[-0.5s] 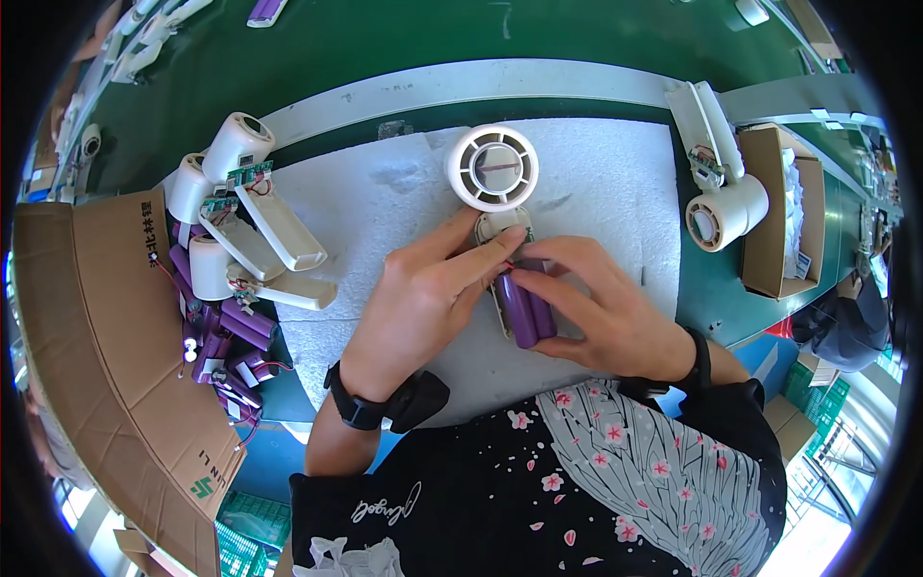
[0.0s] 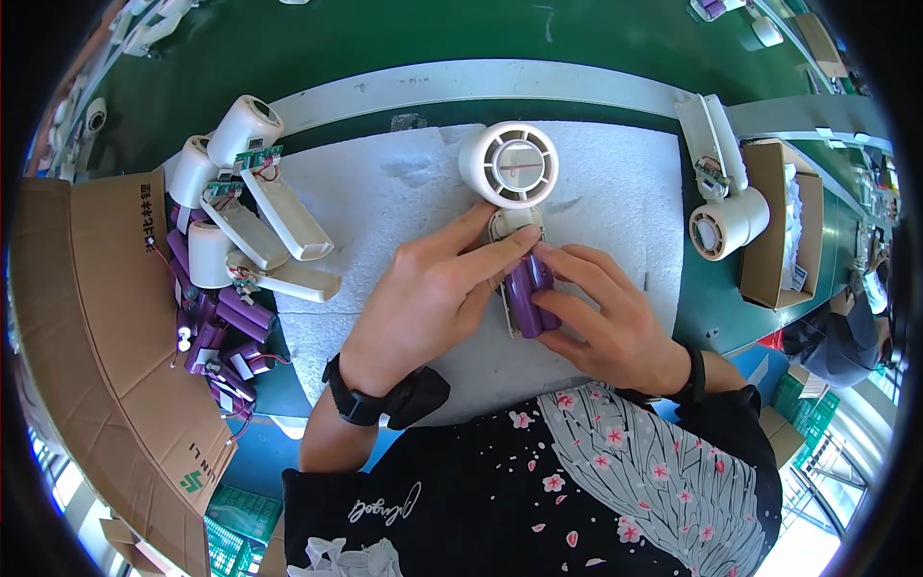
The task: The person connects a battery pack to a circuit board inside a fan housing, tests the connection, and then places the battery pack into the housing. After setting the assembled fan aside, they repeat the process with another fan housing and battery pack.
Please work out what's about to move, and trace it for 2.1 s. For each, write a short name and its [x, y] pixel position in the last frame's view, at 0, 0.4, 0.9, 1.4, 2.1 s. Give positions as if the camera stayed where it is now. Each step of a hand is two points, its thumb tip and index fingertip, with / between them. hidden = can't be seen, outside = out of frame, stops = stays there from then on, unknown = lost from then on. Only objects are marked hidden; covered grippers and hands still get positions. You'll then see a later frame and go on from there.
white handheld fan housing: [516, 206] [502, 220] [512, 230] [488, 232] outside
purple battery pack: [531, 296] [518, 302] [526, 325] [504, 320] outside
left hand: [494, 274]/[531, 230] [515, 292]/[530, 229] [511, 283]/[530, 217] [522, 268]/[536, 205] [544, 293]/[505, 290]
right hand: [551, 334]/[541, 299] [541, 329]/[533, 267] [535, 322]/[516, 258] [543, 298]/[532, 235] [361, 219]/[360, 181]

